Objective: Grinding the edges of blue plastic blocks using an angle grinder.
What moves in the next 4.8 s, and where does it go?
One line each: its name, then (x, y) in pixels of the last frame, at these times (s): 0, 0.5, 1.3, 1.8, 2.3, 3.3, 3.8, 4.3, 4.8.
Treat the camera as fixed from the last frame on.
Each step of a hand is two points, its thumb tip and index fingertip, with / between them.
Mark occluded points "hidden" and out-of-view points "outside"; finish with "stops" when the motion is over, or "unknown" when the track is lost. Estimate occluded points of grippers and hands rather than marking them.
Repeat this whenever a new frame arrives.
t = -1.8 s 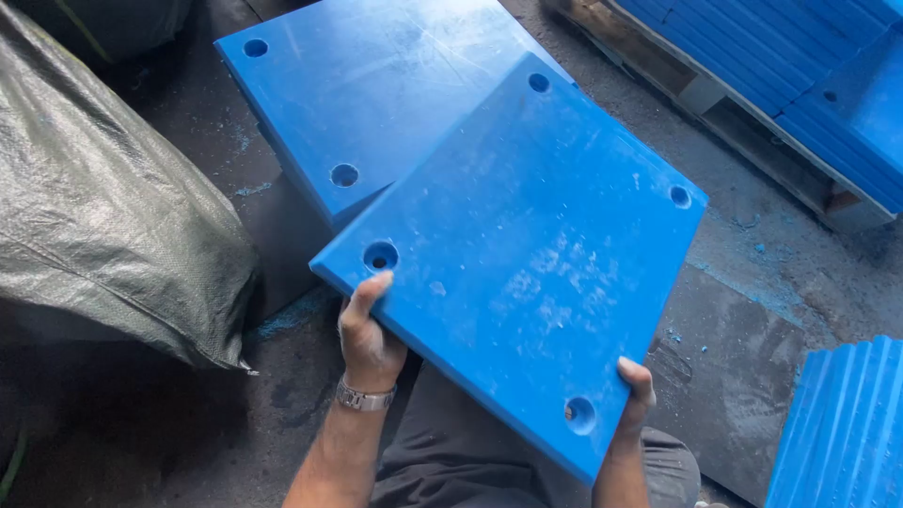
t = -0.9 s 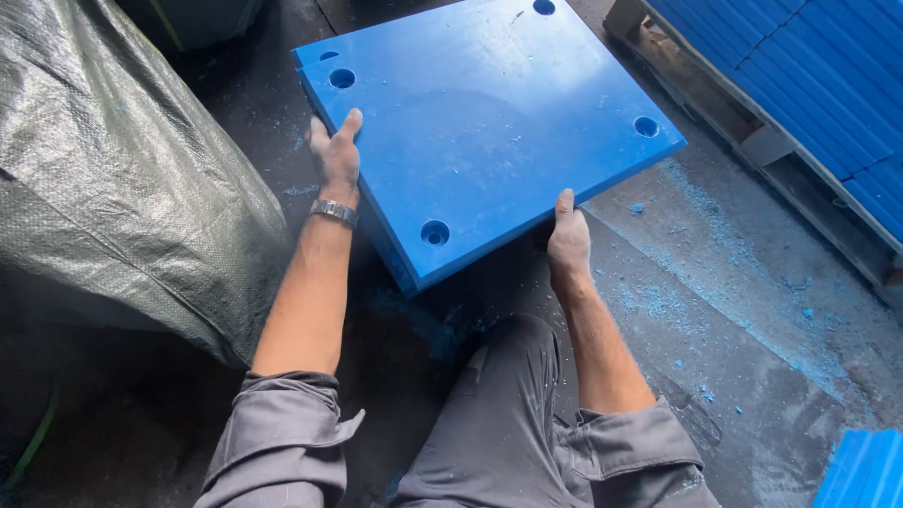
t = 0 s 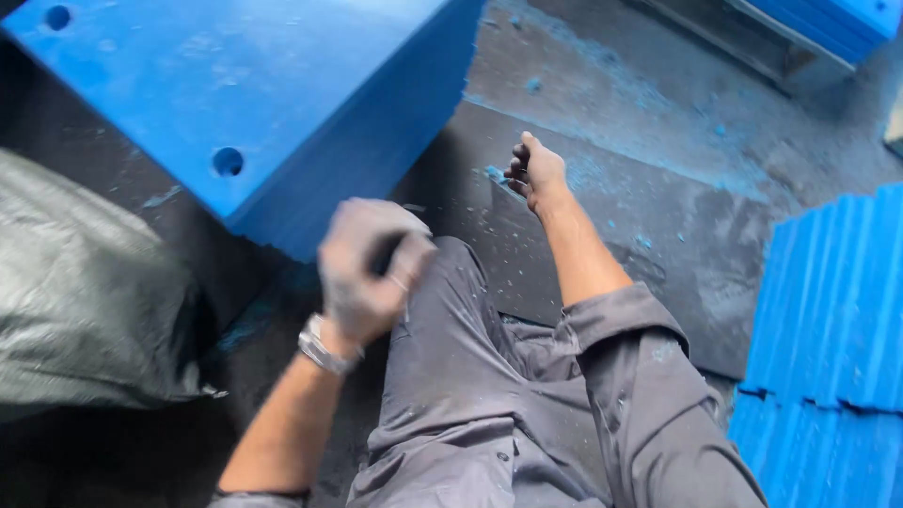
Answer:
blue plastic block with corner holes: hidden outside outside outside outside outside outside (727, 338) (626, 274)
left hand: (424, 240)/(416, 234) (699, 493)/(751, 482) outside (646, 333)/(670, 333) (700, 454)/(691, 458) (806, 385)/(801, 399) outside (510, 167)/(543, 169) (476, 191)/(494, 203)
right hand: (522, 131)/(515, 151) (686, 194)/(658, 213) (862, 235)/(826, 213) (647, 376)/(652, 333) outside outside outside (849, 490)/(889, 467) (740, 338)/(751, 317)

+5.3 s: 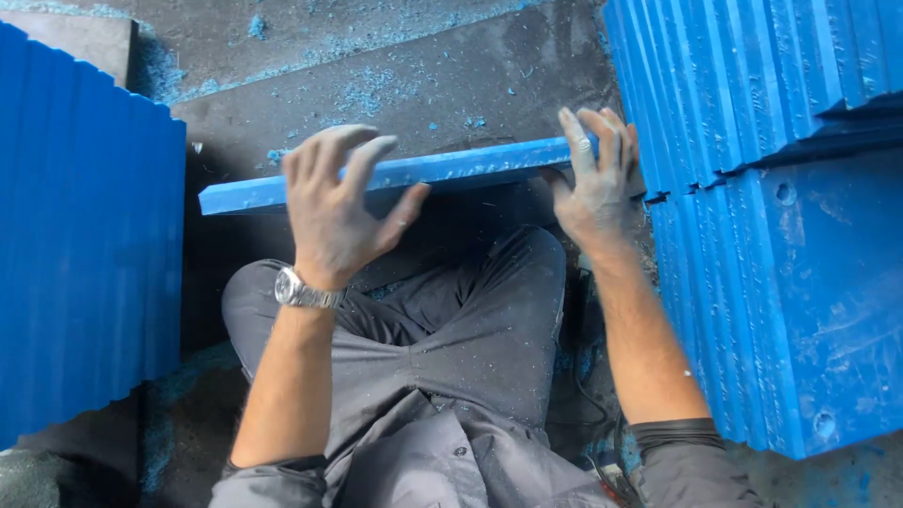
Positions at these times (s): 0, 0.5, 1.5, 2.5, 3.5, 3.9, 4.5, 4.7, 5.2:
blue plastic block with corner holes: (416, 172) (439, 178) (431, 197) (436, 200) (431, 207) (424, 207) (415, 203) (418, 203) (372, 211)
grey angle grinder: (598, 287) (601, 283) (660, 279) (675, 252) (649, 263) (616, 267) (605, 266) (611, 266) (575, 264)
left hand: (424, 184)/(388, 141) (445, 194)/(411, 180) (440, 202)/(404, 191) (438, 212)/(411, 196) (438, 219)/(415, 200) (440, 215)/(413, 200) (441, 210)/(414, 189) (442, 215)/(415, 193) (316, 229)/(254, 210)
right hand: (540, 174)/(559, 123) (578, 318)/(616, 320) (642, 312)/(624, 292) (643, 275)/(655, 240) (617, 287)/(635, 253) (584, 295)/(598, 262) (574, 289)/(588, 261) (581, 284)/(599, 252) (549, 285)/(563, 255)

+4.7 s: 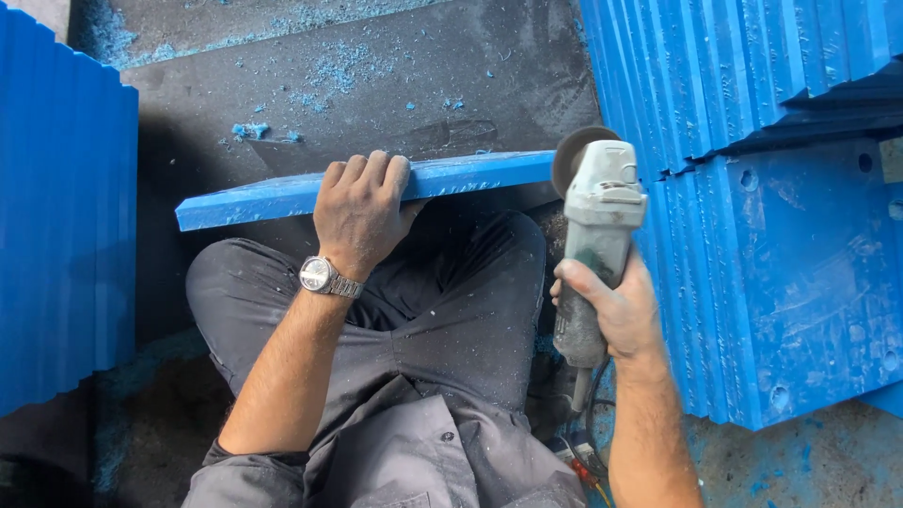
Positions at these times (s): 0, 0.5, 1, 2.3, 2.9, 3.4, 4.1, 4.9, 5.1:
blue plastic block with corner holes: (402, 181) (365, 184) (390, 170) (409, 182) (406, 179) (407, 172) (415, 180) (386, 191) (386, 185)
grey angle grinder: (595, 246) (564, 243) (469, 261) (322, 273) (323, 276) (377, 276) (363, 289) (601, 273) (667, 274)
left hand: (423, 196)/(396, 172) (290, 208)/(221, 186) (275, 199)/(214, 171) (280, 202)/(235, 176) (286, 199)/(241, 174) (297, 197)/(239, 169) (299, 204)/(242, 174) (263, 217)/(227, 194) (255, 200)/(174, 194)
right hand: (565, 264)/(581, 234) (534, 266)/(547, 237) (447, 302)/(462, 265) (318, 306)/(340, 264) (309, 309)/(332, 273) (360, 301)/(381, 265) (355, 309)/(362, 278) (610, 273)/(585, 261) (688, 272)/(650, 263)

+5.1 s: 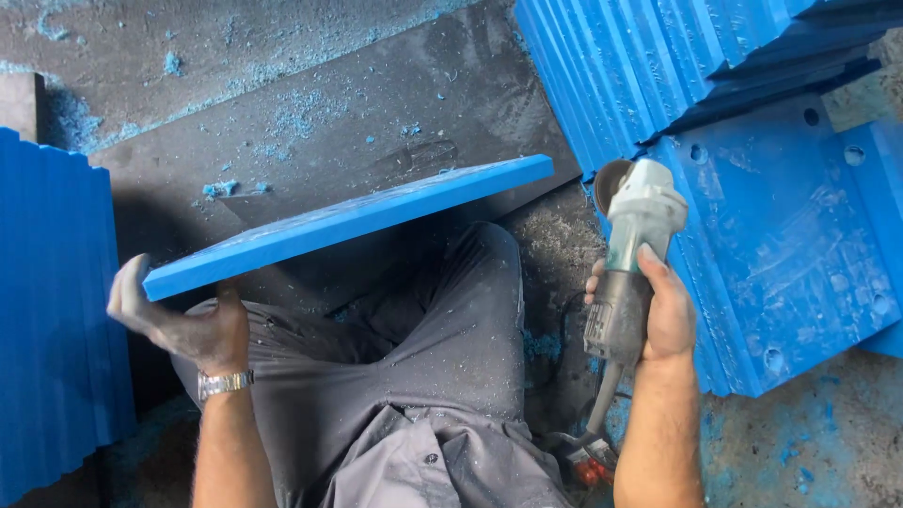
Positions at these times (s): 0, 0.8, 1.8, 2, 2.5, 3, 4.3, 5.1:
blue plastic block with corner holes: (350, 219) (309, 144) (355, 152) (360, 176) (370, 176) (366, 178) (381, 173) (378, 181)
grey angle grinder: (631, 257) (623, 316) (612, 260) (608, 231) (593, 210) (575, 212) (353, 285) (368, 299)
left hand: (226, 254)/(146, 261) (475, 81)/(466, 39) (252, 222)/(210, 188) (257, 240)/(215, 211) (267, 245)/(224, 216) (277, 246)/(225, 218) (283, 233)/(237, 208) (289, 234)/(243, 208)
right hand: (648, 252)/(614, 249) (638, 313)/(605, 312) (607, 291)/(592, 242) (596, 256)/(586, 216) (578, 231)/(574, 192) (560, 234)/(555, 205) (341, 344)/(350, 276) (352, 354)/(360, 291)

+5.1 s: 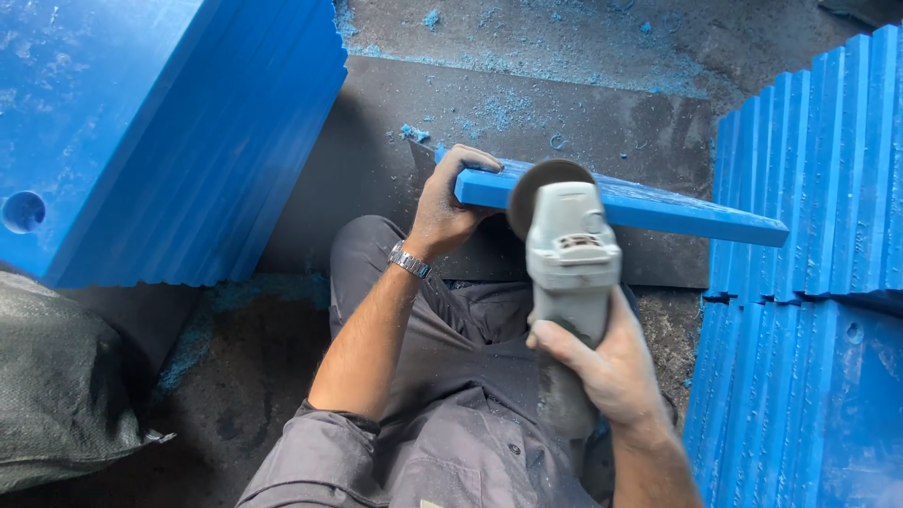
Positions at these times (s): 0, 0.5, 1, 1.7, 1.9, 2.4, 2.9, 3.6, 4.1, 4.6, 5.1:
blue plastic block with corner holes: (614, 205) (601, 213) (587, 210) (610, 168) (591, 154) (627, 103) (531, 174) stops
grey angle grinder: (570, 294) (542, 332) (640, 357) (748, 392) (728, 393) (728, 426) (734, 380) (729, 311) (744, 292) (625, 266) (695, 283)
left hand: (503, 204)/(492, 166) (507, 224)/(488, 181) (479, 216)/(479, 188) (572, 171)/(603, 138) (703, 176)/(743, 142) (720, 63)/outside (414, 177)/(413, 143) (417, 185)/(407, 152) (418, 179)/(405, 148) (420, 180)/(406, 150) (425, 186)/(409, 154)
right hand: (541, 330)/(555, 283) (535, 370)/(530, 319) (634, 373)/(617, 337) (764, 390)/(735, 373) (740, 388)/(712, 371) (735, 420)/(719, 399) (726, 385)/(716, 360) (708, 312)/(704, 304) (727, 290)/(716, 280) (608, 283)/(624, 255) (672, 283)/(675, 271)

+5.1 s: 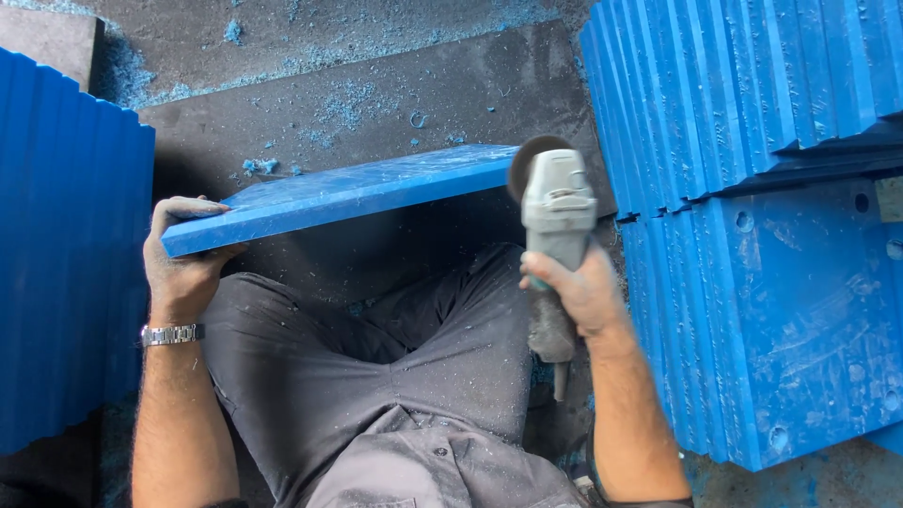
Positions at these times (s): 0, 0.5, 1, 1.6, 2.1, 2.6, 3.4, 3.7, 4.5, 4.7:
blue plastic block with corner holes: (364, 190) (371, 191) (384, 187) (397, 189) (380, 194) (387, 196) (391, 186) (387, 196) (379, 198) (379, 197)
grey angle grinder: (556, 247) (512, 255) (364, 275) (378, 279) (398, 280) (274, 304) (397, 297) (394, 316) (441, 304) (584, 272)
left hand: (254, 241)/(216, 217) (252, 233)/(214, 204) (257, 231)/(222, 205) (271, 233)/(232, 208) (279, 232)/(238, 203) (274, 226)/(235, 199) (278, 227)/(241, 198) (280, 237)/(238, 207) (263, 241)/(232, 215) (257, 243)/(227, 216)
right hand: (530, 258)/(539, 237) (492, 270)/(498, 249) (342, 309)/(372, 261) (350, 305)/(374, 262) (369, 301)/(389, 269) (246, 341)/(273, 291) (367, 322)/(386, 287) (379, 338)/(385, 306) (425, 312)/(429, 289) (586, 260)/(566, 262)

